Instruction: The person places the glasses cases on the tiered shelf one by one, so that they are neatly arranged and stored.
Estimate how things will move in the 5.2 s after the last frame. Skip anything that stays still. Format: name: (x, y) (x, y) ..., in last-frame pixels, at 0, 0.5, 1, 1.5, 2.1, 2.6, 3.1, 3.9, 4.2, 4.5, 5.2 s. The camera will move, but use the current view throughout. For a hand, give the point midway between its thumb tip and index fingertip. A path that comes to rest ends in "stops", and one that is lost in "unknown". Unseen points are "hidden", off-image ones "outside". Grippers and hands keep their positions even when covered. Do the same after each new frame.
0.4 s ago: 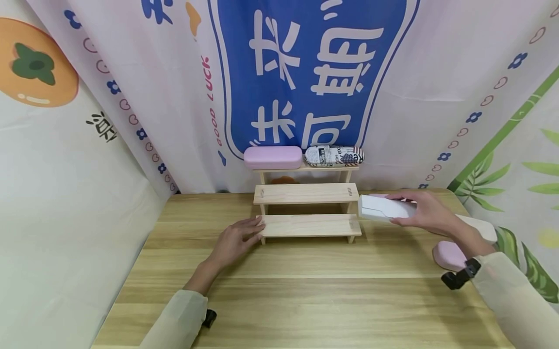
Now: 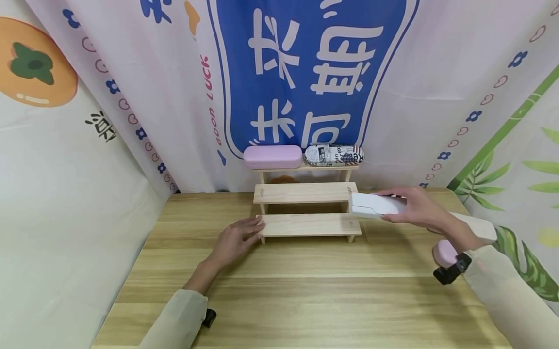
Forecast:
white rectangular glasses case: (380, 206) (368, 203) (357, 201) (347, 200) (336, 197) (324, 196) (311, 192) (294, 189) (289, 189) (286, 189) (281, 189)
right hand: (370, 207) (360, 203) (349, 202) (340, 200) (329, 197) (316, 195) (305, 192) (287, 190) (281, 189) (278, 189) (273, 189)

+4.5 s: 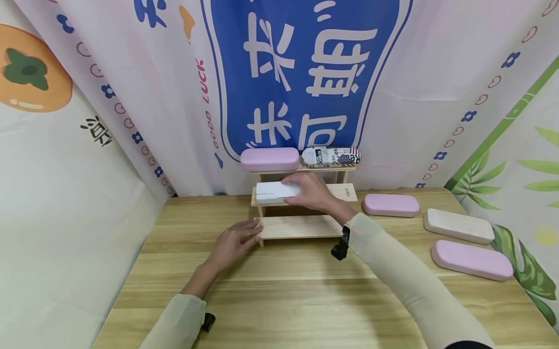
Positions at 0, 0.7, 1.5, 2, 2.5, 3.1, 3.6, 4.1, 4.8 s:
right hand: (276, 191) (270, 191) (266, 189) (265, 188) (264, 188) (270, 192) (282, 196) (303, 199) (334, 205)

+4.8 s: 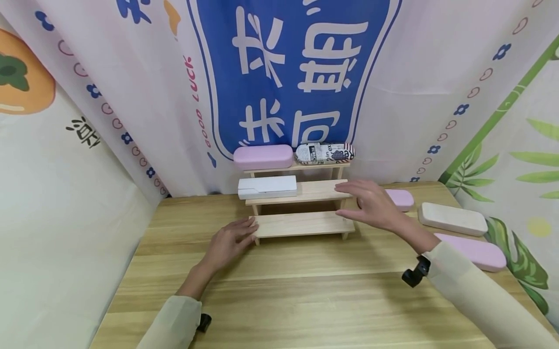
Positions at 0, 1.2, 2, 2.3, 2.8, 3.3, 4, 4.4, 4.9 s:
right hand: (329, 202) (379, 221) (405, 230) (412, 231) (422, 237) (433, 242) (444, 248) stops

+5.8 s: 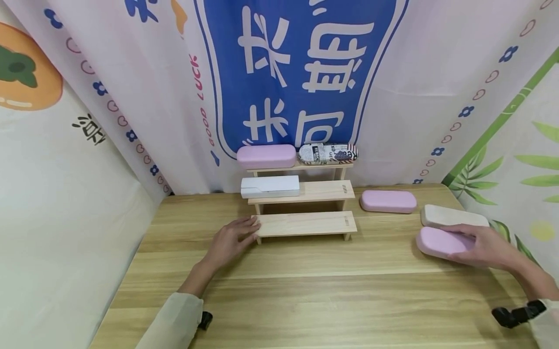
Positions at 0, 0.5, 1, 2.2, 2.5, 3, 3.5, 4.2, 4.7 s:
pink glasses case: (456, 244) (449, 239) (441, 233) (418, 224) (410, 219) (399, 214) (390, 208) (375, 198) (365, 191)
right hand: (435, 243) (429, 237) (421, 233) (400, 223) (393, 219) (384, 215) (375, 209) (362, 198) (350, 191)

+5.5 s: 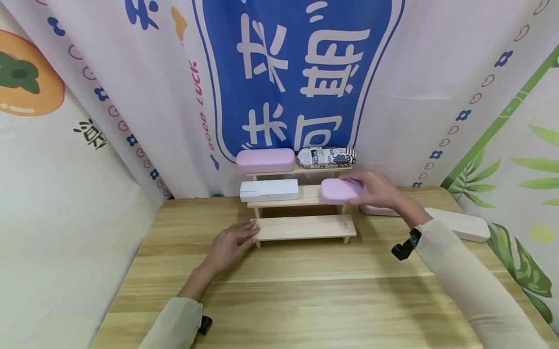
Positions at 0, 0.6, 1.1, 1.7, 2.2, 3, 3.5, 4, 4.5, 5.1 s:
pink glasses case: (349, 191) (343, 190) (339, 190) (334, 189) stops
right hand: (335, 191) (328, 190) (325, 191) (320, 191) (317, 190) (318, 191) (331, 191) (346, 189) (361, 189) (371, 196)

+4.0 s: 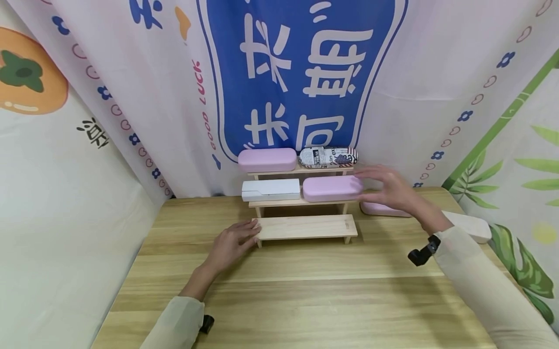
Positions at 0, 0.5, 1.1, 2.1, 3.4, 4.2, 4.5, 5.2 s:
right hand: (348, 189) (363, 189) (373, 196) (376, 205) (377, 205) (379, 208) (380, 211) (384, 215)

